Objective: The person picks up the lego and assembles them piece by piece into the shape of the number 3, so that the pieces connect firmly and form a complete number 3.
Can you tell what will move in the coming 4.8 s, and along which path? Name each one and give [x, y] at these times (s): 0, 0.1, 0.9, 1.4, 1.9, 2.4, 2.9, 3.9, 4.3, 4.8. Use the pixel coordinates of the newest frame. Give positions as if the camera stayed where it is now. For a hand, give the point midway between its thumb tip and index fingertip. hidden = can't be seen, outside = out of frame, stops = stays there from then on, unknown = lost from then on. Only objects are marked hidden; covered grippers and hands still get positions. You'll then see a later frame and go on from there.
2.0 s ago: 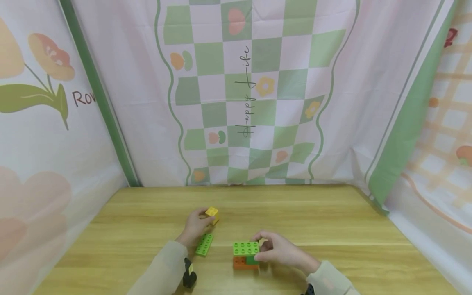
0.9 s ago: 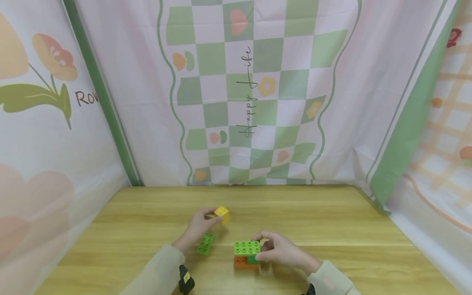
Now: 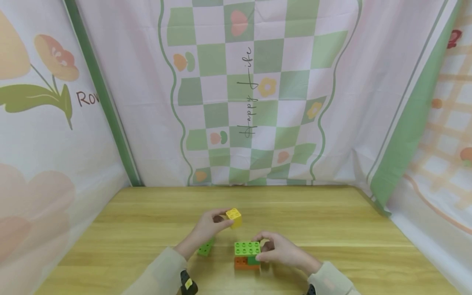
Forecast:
yellow square lego brick: [235, 218] [236, 218] [248, 227] [252, 237] [253, 239] stops
left hand: [243, 216] [244, 216] [255, 225] [261, 233] [262, 236] [263, 239] [263, 240] stops

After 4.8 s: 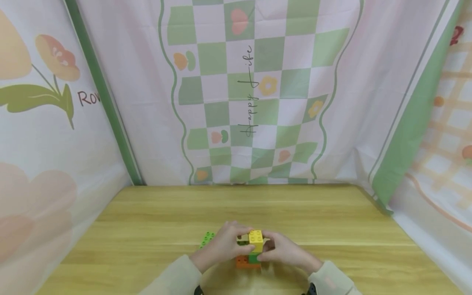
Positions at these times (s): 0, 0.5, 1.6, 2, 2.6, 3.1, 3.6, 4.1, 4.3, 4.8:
left hand: [267, 240] [267, 241] [266, 239] [262, 234] [249, 227] [237, 226] [228, 228] [222, 234] [221, 236] [219, 238]

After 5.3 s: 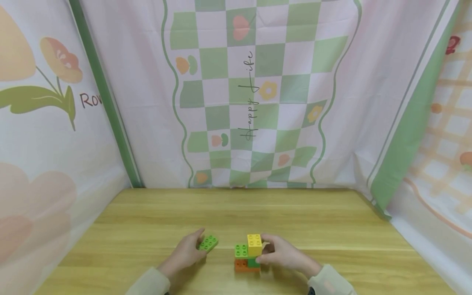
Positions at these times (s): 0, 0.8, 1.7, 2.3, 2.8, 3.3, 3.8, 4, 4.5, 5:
light green flat lego plate: [209, 243] [213, 239] [218, 233] [226, 230] [233, 230] [239, 232] [244, 235] [246, 236] [248, 237] [250, 238]
left hand: [216, 240] [219, 238] [226, 233] [234, 230] [240, 230] [246, 233] [252, 235] [253, 237] [255, 240] [257, 242]

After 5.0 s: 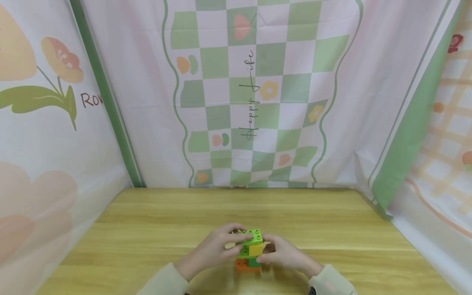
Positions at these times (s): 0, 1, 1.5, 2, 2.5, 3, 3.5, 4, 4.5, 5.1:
left hand: [258, 241] [258, 243] [258, 244] [258, 244] [258, 244] [259, 244] [257, 237] [248, 233] [248, 242] [249, 252]

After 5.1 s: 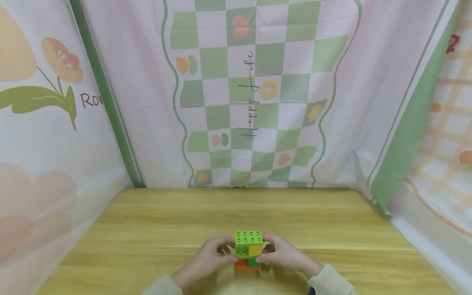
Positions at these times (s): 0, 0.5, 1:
yellow square lego brick: [256, 250] [255, 249] [253, 231]
light green flat lego plate: [249, 238] [249, 236] [247, 220]
orange and green lego stack: [248, 260] [247, 259] [247, 250]
left hand: [249, 251] [248, 251] [246, 237]
right hand: [263, 251] [263, 250] [262, 237]

